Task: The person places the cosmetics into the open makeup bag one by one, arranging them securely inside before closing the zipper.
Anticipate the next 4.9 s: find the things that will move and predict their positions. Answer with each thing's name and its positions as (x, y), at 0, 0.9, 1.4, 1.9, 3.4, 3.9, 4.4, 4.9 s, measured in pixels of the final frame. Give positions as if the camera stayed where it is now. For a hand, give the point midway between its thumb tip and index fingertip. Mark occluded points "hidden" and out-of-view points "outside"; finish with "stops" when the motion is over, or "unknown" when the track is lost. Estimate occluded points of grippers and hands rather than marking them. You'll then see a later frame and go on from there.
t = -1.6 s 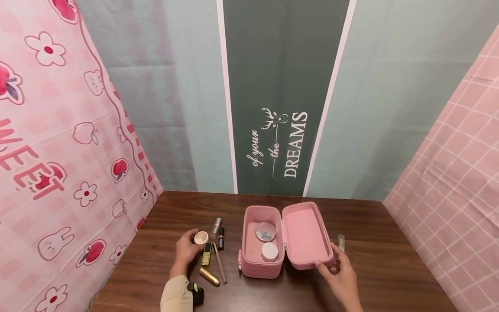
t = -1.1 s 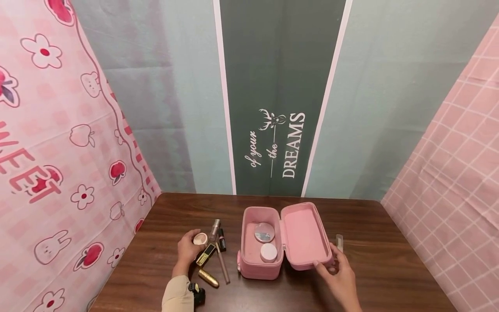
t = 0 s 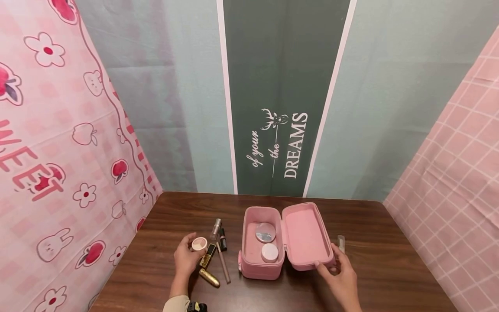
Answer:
small round concealer pot: (200, 244) (218, 235) (228, 235) (238, 238) (251, 230) (259, 237) (261, 248) (259, 252)
left hand: (203, 246) (224, 235) (234, 236) (246, 242) (254, 235) (258, 242) (262, 248) (261, 255)

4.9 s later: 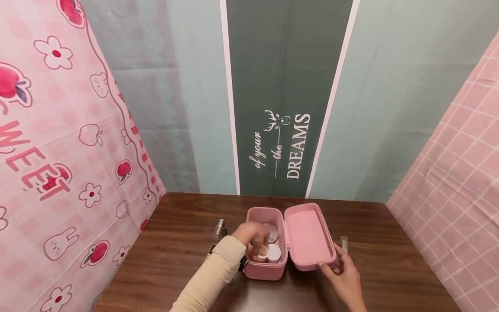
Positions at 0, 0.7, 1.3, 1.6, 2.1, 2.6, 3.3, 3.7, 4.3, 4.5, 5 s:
left hand: (263, 255) (269, 250) (271, 246) (269, 245) (262, 247) (251, 242) (230, 246) (222, 246) (218, 254) stops

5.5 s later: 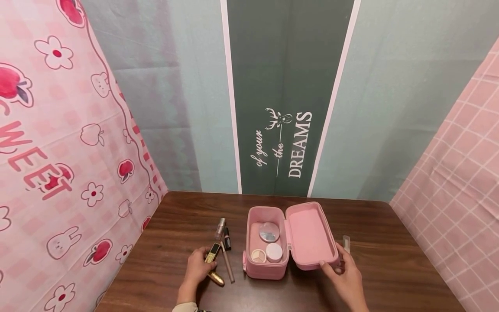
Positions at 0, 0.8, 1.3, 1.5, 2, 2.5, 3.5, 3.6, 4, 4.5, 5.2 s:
black and gold square lipstick: (212, 253) (210, 248) (214, 250) (218, 248) (226, 241) (232, 234) (243, 226) (244, 225) (248, 222) (252, 220) (255, 217)
left hand: (217, 261) (213, 254) (218, 255) (223, 253) (230, 247) (236, 240) (248, 231) (249, 230) (253, 228) (256, 226) (259, 225)

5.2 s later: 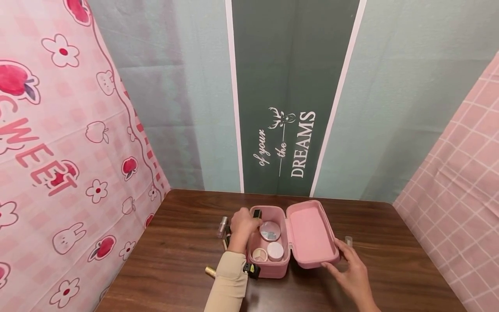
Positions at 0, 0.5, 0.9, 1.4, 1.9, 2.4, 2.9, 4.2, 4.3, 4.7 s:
black and gold square lipstick: (257, 216) (257, 214) (255, 237) stops
gold bullet-shaped tube: (211, 272) (211, 272) (211, 272) (211, 272) (211, 272) (211, 272) (211, 272) (218, 263) (218, 263) (220, 259)
left hand: (261, 224) (262, 222) (263, 221) (263, 219) (258, 223) (252, 240) (245, 251) (223, 274) stops

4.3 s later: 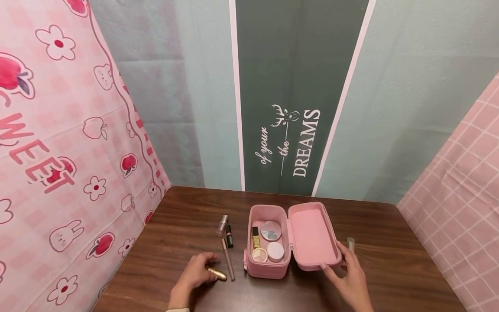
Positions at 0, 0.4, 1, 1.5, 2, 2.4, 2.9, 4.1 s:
gold bullet-shaped tube: (217, 273) (219, 269) (217, 263) (216, 254) (215, 249) (220, 242) (224, 235) (240, 220)
left hand: (222, 274) (224, 273) (223, 267) (221, 257) (221, 250) (225, 242) (230, 235) (247, 221)

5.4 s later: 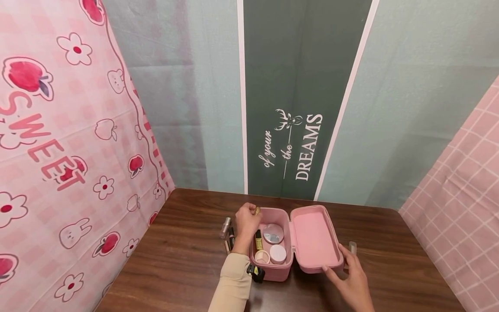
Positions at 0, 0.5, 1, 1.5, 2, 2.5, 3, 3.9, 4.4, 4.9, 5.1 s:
gold bullet-shaped tube: (257, 211) (258, 211) (273, 243) stops
left hand: (263, 212) (265, 214) (263, 215) (265, 216) (266, 227) (260, 232) (251, 235) (238, 255) (234, 258) stops

